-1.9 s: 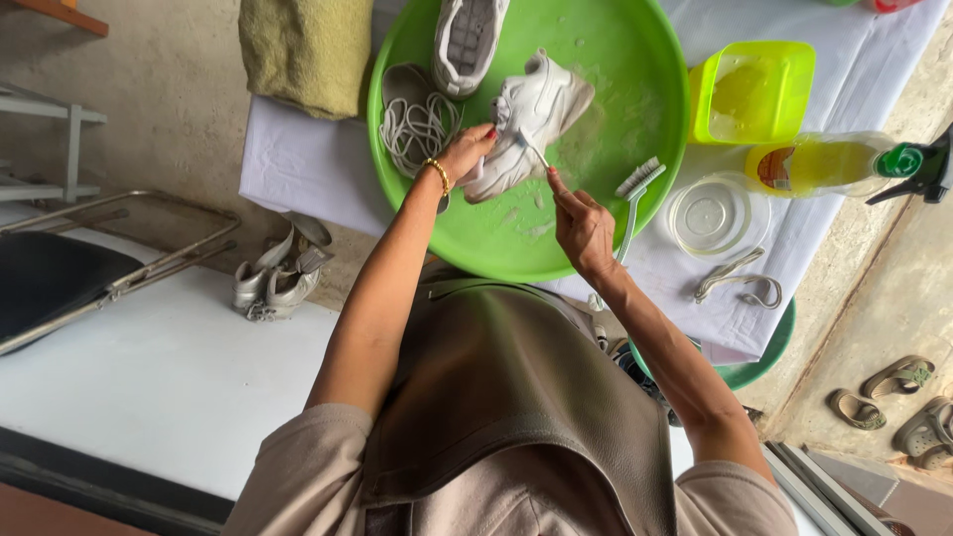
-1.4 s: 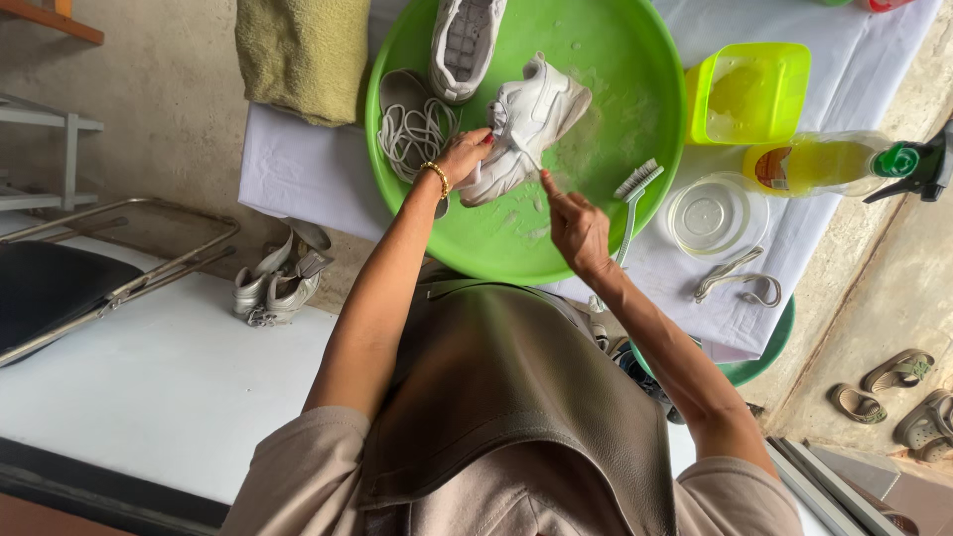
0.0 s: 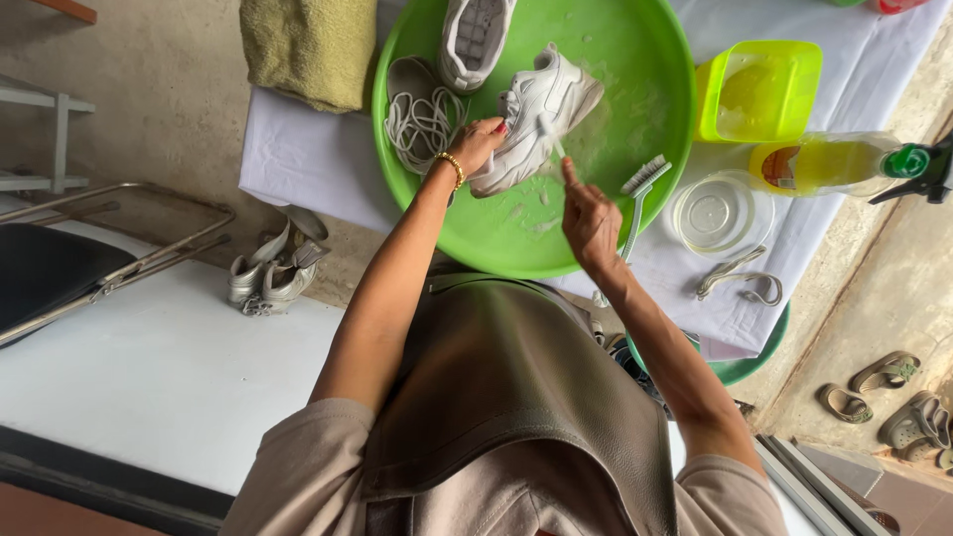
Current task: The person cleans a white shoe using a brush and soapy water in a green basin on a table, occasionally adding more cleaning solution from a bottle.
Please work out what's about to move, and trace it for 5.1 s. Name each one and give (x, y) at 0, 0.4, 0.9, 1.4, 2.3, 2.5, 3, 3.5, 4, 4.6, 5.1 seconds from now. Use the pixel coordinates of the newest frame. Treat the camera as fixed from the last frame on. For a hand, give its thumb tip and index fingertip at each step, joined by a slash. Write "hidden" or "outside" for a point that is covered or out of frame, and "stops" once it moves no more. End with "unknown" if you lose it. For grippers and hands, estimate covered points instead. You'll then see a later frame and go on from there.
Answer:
white and blue toothbrush: (563, 155) (570, 154) (564, 165) (602, 134) (578, 129) (571, 129) (565, 133) (576, 127) (595, 122) (746, 106) (727, 124)
left hand: (505, 129)/(499, 133) (501, 139)/(499, 141) (503, 140)/(502, 140) (501, 129)/(496, 132) (510, 150)/(497, 131) stops
right hand: (571, 186)/(568, 161) (577, 186)/(574, 159) (575, 192)/(567, 165) (604, 173)/(608, 140) (584, 159)/(581, 126) (581, 161)/(574, 126) (573, 165)/(567, 131) (585, 164)/(581, 127) (602, 156)/(597, 122) (753, 112)/(746, 127) (722, 169)/(724, 140)

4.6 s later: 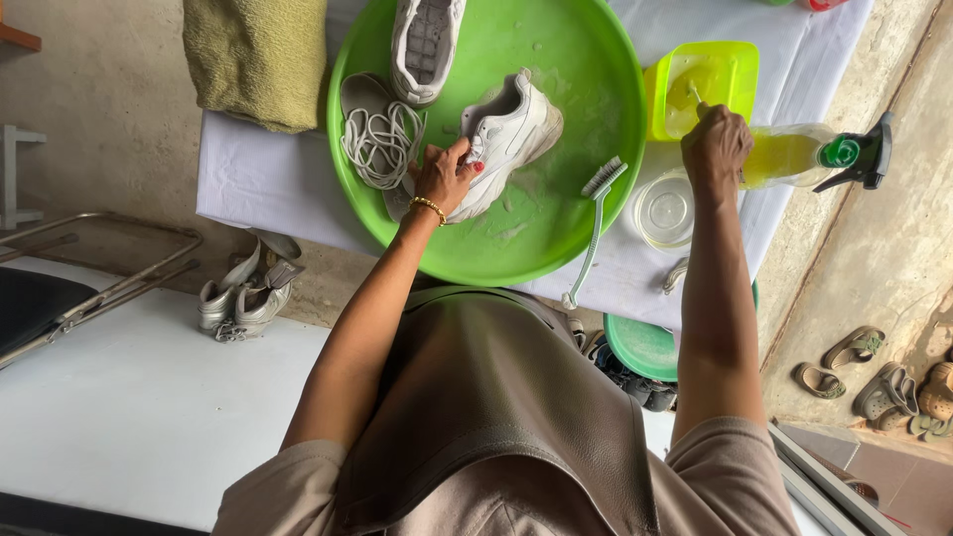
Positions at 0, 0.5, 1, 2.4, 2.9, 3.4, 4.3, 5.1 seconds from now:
white sneaker: (497, 144) (495, 145) (496, 143) (507, 161) (507, 158) (507, 163) stops
white and blue toothbrush: (700, 103) (681, 122) (542, 142) (556, 163) stops
yellow dish soap bottle with green cap: (786, 156) (786, 156) (786, 156) (786, 156) (786, 156) (776, 157) (764, 187) (836, 132)
left hand: (481, 167)/(470, 153) (479, 165)/(468, 148) (481, 165)/(470, 156) (507, 196)/(503, 186) (504, 199)/(501, 190) (502, 200)/(497, 194) (507, 200)/(502, 195) (511, 204)/(506, 196)
right hand: (706, 108)/(701, 123) (681, 166)/(681, 138) (553, 171)/(543, 139) (562, 183)/(562, 176) (710, 182)/(738, 174) (751, 150)/(804, 143) (740, 169)/(774, 133) (753, 127)/(774, 102)

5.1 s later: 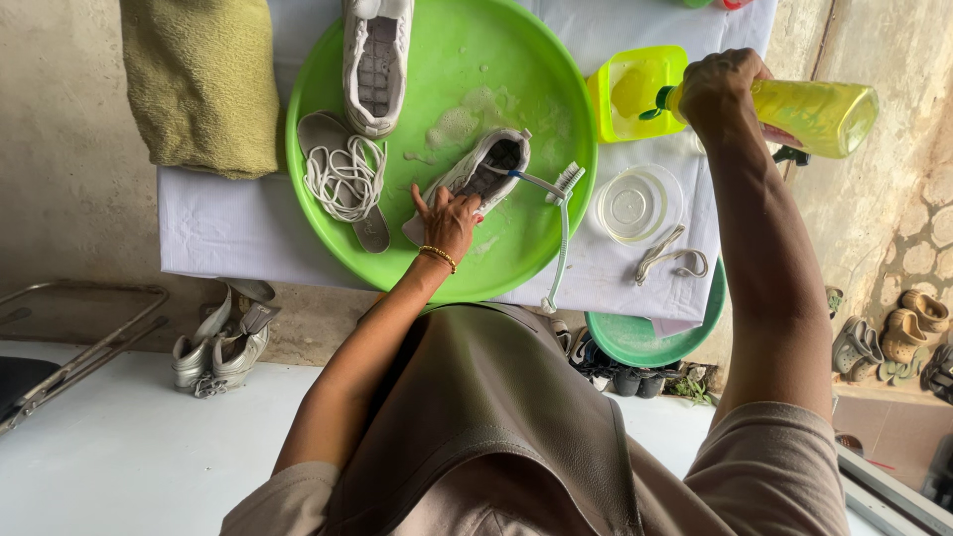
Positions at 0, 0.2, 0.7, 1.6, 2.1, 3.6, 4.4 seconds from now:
white and blue toothbrush: (521, 174) (521, 174) (521, 174) (521, 174) (521, 174) (521, 174) (595, 150)
yellow dish soap bottle with green cap: (777, 112) (783, 111) (775, 102) (716, 135) (777, 179) (762, 50) (765, 55)
right hand: (702, 115)/(718, 89) (704, 108)/(724, 83) (713, 108)/(724, 78) (694, 143)/(723, 98) (749, 182)/(802, 159) (730, 49)/(798, 41) (630, 173)/(621, 157)

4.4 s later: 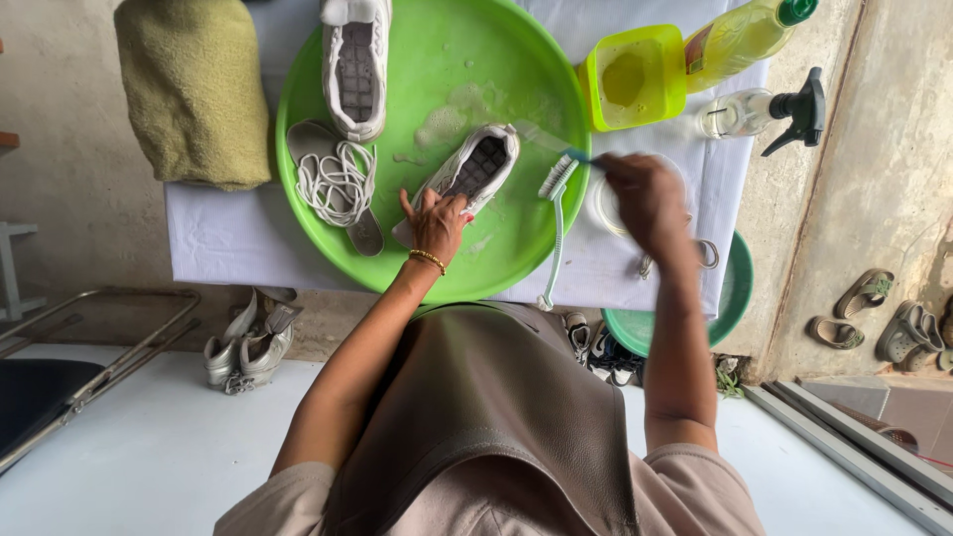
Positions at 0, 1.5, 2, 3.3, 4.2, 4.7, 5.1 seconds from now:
white and blue toothbrush: (573, 153) (653, 111) (614, 144) (505, 171) (483, 204) (480, 198) (497, 166)
left hand: (469, 215)/(462, 210) (468, 213)/(458, 212) (455, 184)/(442, 189) (451, 181)/(438, 185) (461, 207)/(434, 166) (457, 208)/(426, 163) (457, 210)/(430, 170)
right hand: (611, 175)/(601, 159) (675, 125)/(664, 120) (624, 184)/(622, 153) (516, 206)/(501, 180) (521, 215)/(496, 191) (519, 210)/(495, 184) (518, 200)/(499, 174)

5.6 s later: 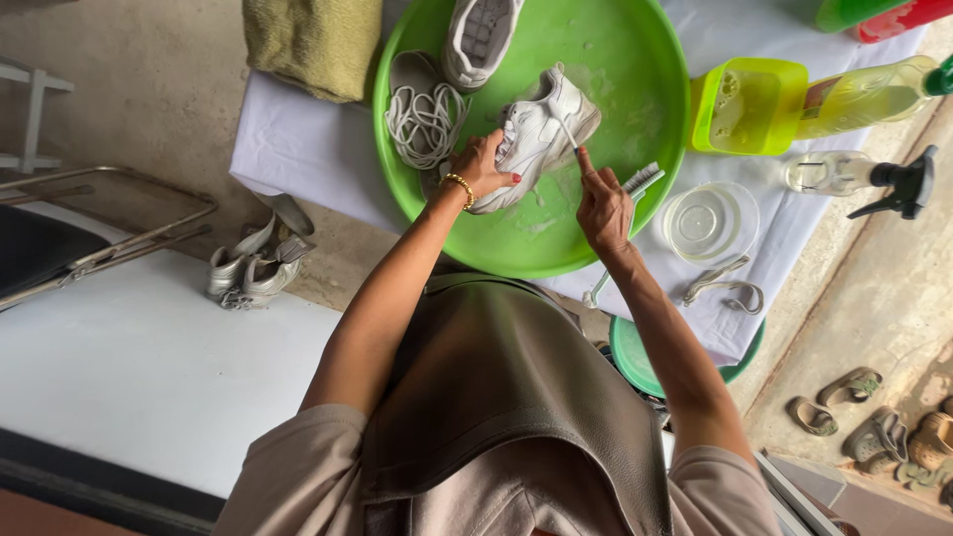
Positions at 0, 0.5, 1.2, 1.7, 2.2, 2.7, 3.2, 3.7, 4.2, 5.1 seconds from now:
white and blue toothbrush: (575, 146) (566, 141) (572, 140) (568, 164) (563, 167) (571, 147) (576, 135) (582, 129) (615, 128) (612, 148)
left hand: (516, 183)/(498, 132) (520, 184)/(505, 137) (518, 183)/(499, 133) (508, 178)/(488, 130) (510, 177)/(487, 126) (511, 175)/(486, 125) (513, 180)/(489, 141) (516, 186)/(496, 138) (526, 186)/(506, 141) (525, 185)/(513, 156)
right hand: (586, 182)/(578, 151) (582, 176)/(574, 142) (588, 179)/(576, 144) (579, 201)/(571, 170) (572, 202)/(566, 175) (584, 185)/(577, 158) (588, 169)/(581, 139) (595, 160)/(585, 132) (623, 158)/(620, 126) (612, 182)/(615, 152)

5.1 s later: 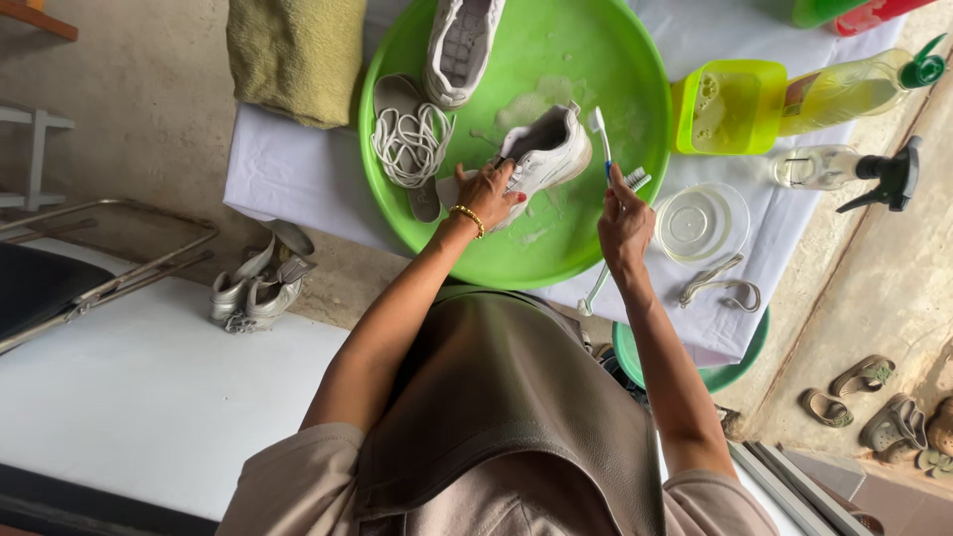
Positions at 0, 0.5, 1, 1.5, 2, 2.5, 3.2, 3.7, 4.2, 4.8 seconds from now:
white sneaker: (529, 161) (527, 166) (516, 176) (515, 177) (520, 178) (525, 181) (520, 165) (511, 161) (516, 160) (518, 166)
white and blue toothbrush: (608, 158) (599, 177) (585, 214) (585, 217) (586, 224) (609, 227) (728, 141) (666, 172) (586, 175) (597, 183)
left hand: (524, 197)/(511, 169) (520, 203)/(515, 177) (536, 198)/(529, 195) (533, 197)/(529, 198) (536, 199)/(530, 199) (542, 202)/(532, 204) (549, 185)/(551, 170) (532, 172)/(538, 171) (536, 171)/(540, 174) (539, 177)/(541, 177)
right hand: (609, 191)/(611, 162) (607, 202)/(603, 175) (608, 246)/(596, 218) (605, 249)/(598, 222) (610, 255)/(599, 228) (621, 255)/(618, 230) (734, 169)/(733, 152) (669, 191)/(671, 167) (608, 204)/(593, 178) (601, 212)/(592, 195)

